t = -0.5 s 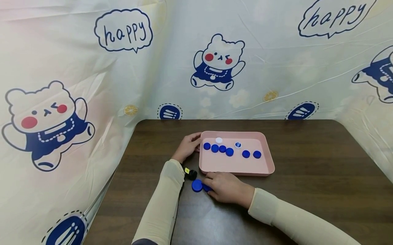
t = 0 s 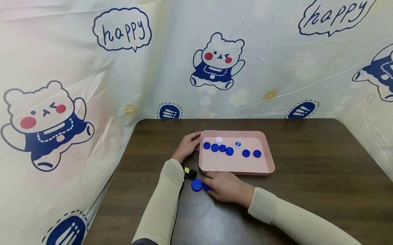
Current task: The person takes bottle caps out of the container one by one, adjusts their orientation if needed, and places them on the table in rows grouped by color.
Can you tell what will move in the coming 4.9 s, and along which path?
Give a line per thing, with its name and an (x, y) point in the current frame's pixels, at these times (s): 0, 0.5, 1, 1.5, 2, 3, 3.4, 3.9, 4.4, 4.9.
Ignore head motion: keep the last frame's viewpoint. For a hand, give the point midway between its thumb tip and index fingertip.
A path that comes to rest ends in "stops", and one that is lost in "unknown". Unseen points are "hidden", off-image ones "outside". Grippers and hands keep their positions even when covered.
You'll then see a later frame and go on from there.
right hand: (198, 188) (198, 188) (198, 188) (199, 189) (201, 188) (200, 187) (199, 187) (197, 182) (197, 173) (200, 158)

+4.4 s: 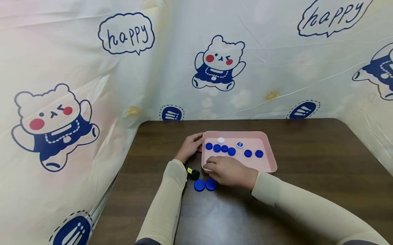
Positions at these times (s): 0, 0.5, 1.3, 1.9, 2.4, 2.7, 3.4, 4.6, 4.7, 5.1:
right hand: (200, 172) (203, 158) (199, 150) (201, 148) (203, 145) (202, 145) (198, 145) (198, 148) stops

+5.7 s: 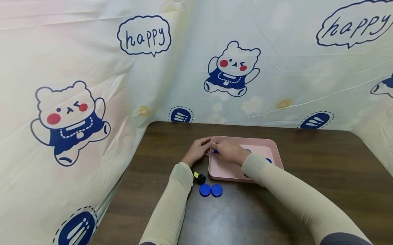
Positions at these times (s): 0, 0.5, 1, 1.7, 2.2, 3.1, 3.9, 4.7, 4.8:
small blue bottle cap: (216, 151) (218, 151) (218, 151) (220, 152) (220, 152) (221, 156) (226, 161) (232, 166) (232, 166)
right hand: (206, 151) (210, 152) (210, 152) (212, 152) (211, 153) (211, 156) (216, 163) (222, 168) (222, 168)

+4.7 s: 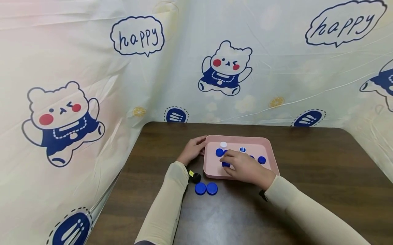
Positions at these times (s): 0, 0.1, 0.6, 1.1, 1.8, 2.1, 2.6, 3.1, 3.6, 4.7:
small blue bottle cap: (226, 164) (226, 164) (227, 168) (227, 174) (227, 178) (225, 181) (224, 182) (225, 185) (223, 187) (222, 188)
right hand: (216, 166) (217, 167) (217, 170) (218, 175) (217, 179) (216, 183) (215, 184) (214, 187) (213, 188) (213, 190)

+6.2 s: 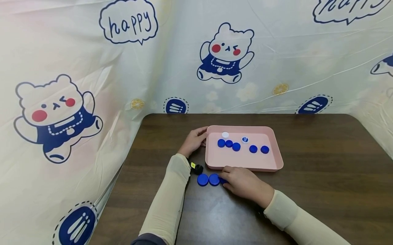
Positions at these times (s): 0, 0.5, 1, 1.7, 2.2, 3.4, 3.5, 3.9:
right hand: (215, 182) (215, 182) (214, 182) (215, 182) (216, 182) (216, 170) (217, 169) (219, 160)

